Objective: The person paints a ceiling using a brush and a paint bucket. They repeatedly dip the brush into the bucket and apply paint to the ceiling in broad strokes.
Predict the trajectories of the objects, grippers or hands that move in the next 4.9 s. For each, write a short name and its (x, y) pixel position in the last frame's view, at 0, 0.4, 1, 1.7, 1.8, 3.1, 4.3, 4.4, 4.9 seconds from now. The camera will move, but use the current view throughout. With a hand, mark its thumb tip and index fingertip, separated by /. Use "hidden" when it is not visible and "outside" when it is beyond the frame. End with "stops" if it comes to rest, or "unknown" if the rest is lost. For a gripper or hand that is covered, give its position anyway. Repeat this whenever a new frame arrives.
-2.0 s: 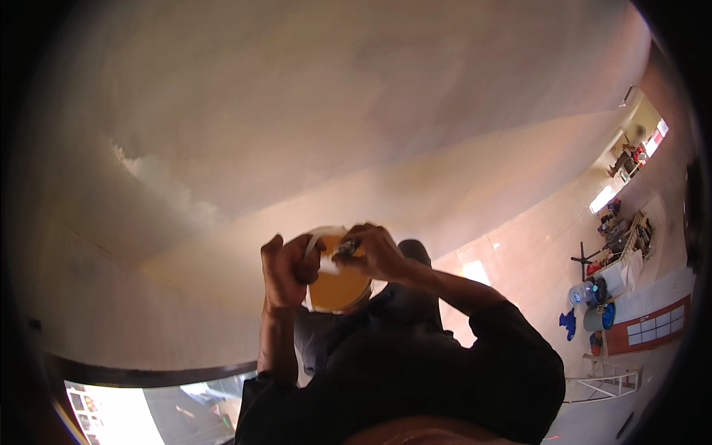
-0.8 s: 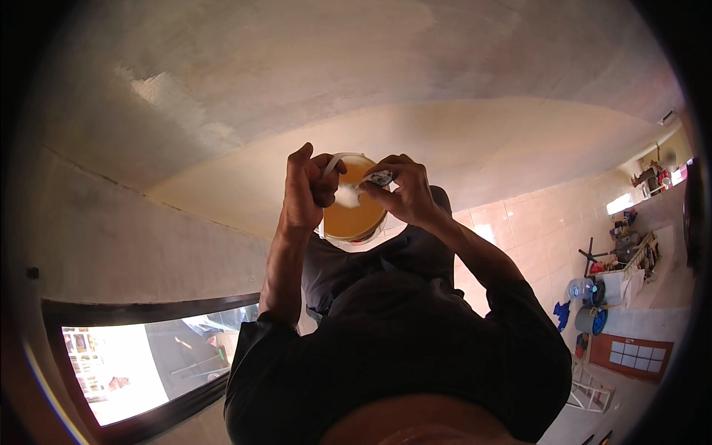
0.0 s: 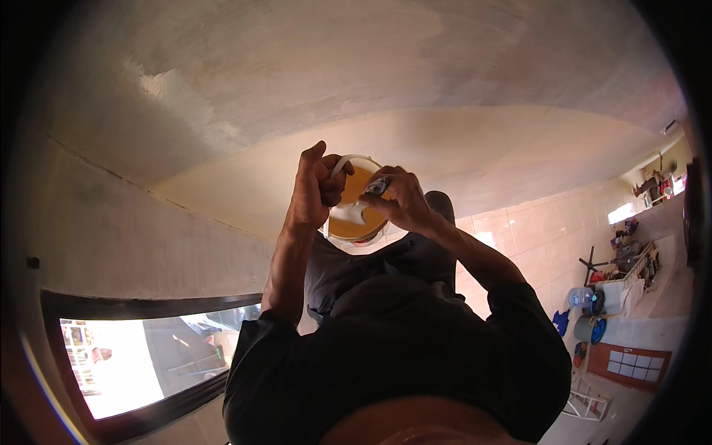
wide paintbrush: (360, 202) (361, 195) (366, 176) (447, 134) (464, 120) (372, 0) (461, 12) (518, 29) (524, 44)
left hand: (313, 142)/(349, 170) (299, 144)/(343, 169) (304, 152)/(344, 178) (270, 146)/(328, 169) (269, 146)/(328, 169) (257, 150)/(315, 171) (255, 155)/(313, 174) (257, 155)/(314, 174) (266, 153)/(323, 176)
right hand: (365, 200)/(368, 192) (365, 198)/(367, 186) (368, 181)/(371, 172) (470, 134)/(471, 129) (487, 122)/(488, 118) (377, 11)/(391, 6) (473, 22)/(480, 23) (528, 38)/(531, 39) (521, 50)/(527, 52)

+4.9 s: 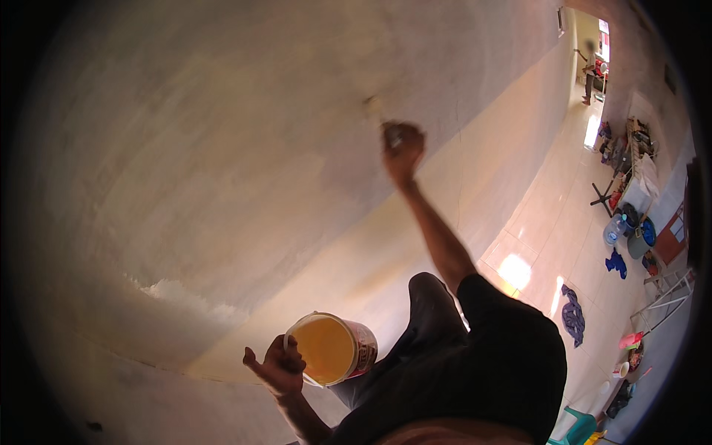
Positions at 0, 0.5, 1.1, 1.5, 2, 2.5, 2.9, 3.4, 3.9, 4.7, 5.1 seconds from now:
small white bucket of yellow paint: (330, 349) (325, 352) (305, 359) (308, 364) (310, 353) (315, 347) (334, 348) (335, 348) (340, 347) (333, 347) (317, 334)
wide paintbrush: (384, 123) (299, 244) (323, 339) (338, 336) (331, 330) (326, 316) (330, 345) (334, 324) (332, 318) (336, 310) (330, 300)
left hand: (242, 345)/(291, 342) (240, 351)/(288, 345) (247, 337)/(302, 334) (246, 334)/(308, 333) (246, 332)/(307, 331) (246, 329)/(306, 329) (258, 326)/(308, 328) (267, 333)/(309, 334) (270, 321)/(311, 327) (273, 324)/(310, 328) (262, 321)/(302, 323)
right hand: (385, 132)/(390, 129) (310, 246)/(315, 238) (324, 337)/(324, 331) (338, 341)/(339, 332) (330, 333)/(327, 326) (331, 320)/(331, 310) (330, 343)/(334, 332) (337, 333)/(336, 326) (336, 322)/(337, 312) (337, 319)/(331, 312) (336, 306)/(332, 297)

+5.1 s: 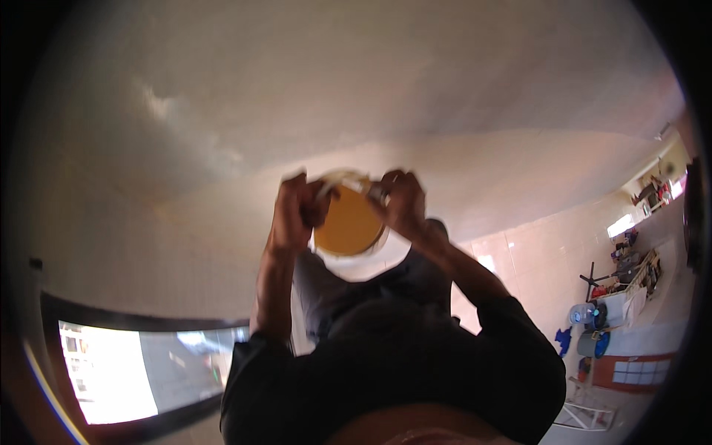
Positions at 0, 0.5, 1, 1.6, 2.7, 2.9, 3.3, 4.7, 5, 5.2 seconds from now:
small white bucket of yellow paint: (348, 215) (344, 222) (353, 223) (346, 220) (352, 225) (352, 222) (346, 224) (342, 228) (349, 219) (344, 218)
wide paintbrush: (368, 188) (349, 224) (363, 197) (351, 223) (546, 95) (542, 89) (353, 74) (490, 78) (534, 76) (439, 54)
left hand: (298, 173)/(337, 196) (292, 160)/(337, 188) (301, 174)/(339, 200) (293, 163)/(337, 191) (267, 165)/(313, 195) (269, 169)/(316, 197) (271, 179)/(310, 196) (270, 183)/(308, 197) (277, 181)/(315, 195) (272, 185)/(310, 196)
right hand: (370, 198)/(372, 187) (357, 215)/(359, 210) (364, 208)/(369, 201) (358, 219)/(363, 208) (557, 106)/(557, 106) (549, 93)/(549, 94) (359, 88)/(368, 82) (495, 89)/(499, 87) (534, 77)/(539, 80) (432, 65)/(438, 63)

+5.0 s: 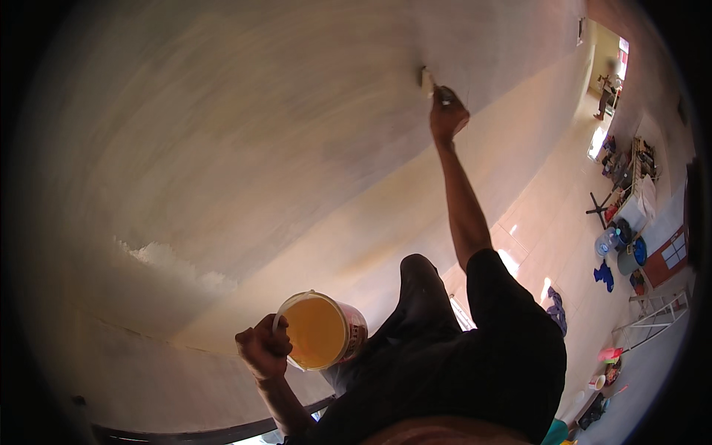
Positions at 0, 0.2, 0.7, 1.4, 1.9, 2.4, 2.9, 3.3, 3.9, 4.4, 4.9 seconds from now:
small white bucket of yellow paint: (320, 330) (317, 329) (317, 338) (307, 334) (311, 349) (319, 351) (322, 339) (329, 327) (327, 328) (328, 332) (328, 334)
wide paintbrush: (435, 89) (330, 134) (309, 178) (393, 233) (332, 323) (343, 320) (334, 316) (336, 322) (330, 305) (340, 330) (341, 303)
left hand: (243, 326)/(283, 320) (242, 330)/(280, 323) (242, 331)/(275, 325) (251, 330)/(288, 320) (265, 324)/(308, 320) (273, 323)/(320, 320) (276, 319)/(319, 319) (270, 312)/(314, 310) (276, 322)/(320, 324) (266, 309)/(317, 307) (265, 314)/(317, 315)
right hand: (435, 90)/(442, 90) (329, 148)/(333, 143) (324, 181)/(326, 172) (428, 215)/(426, 210) (336, 322)/(337, 316) (344, 323)/(346, 317) (337, 321)/(337, 312) (338, 320)/(337, 309) (342, 312)/(340, 305) (344, 322)/(341, 312) (347, 309)/(342, 299)

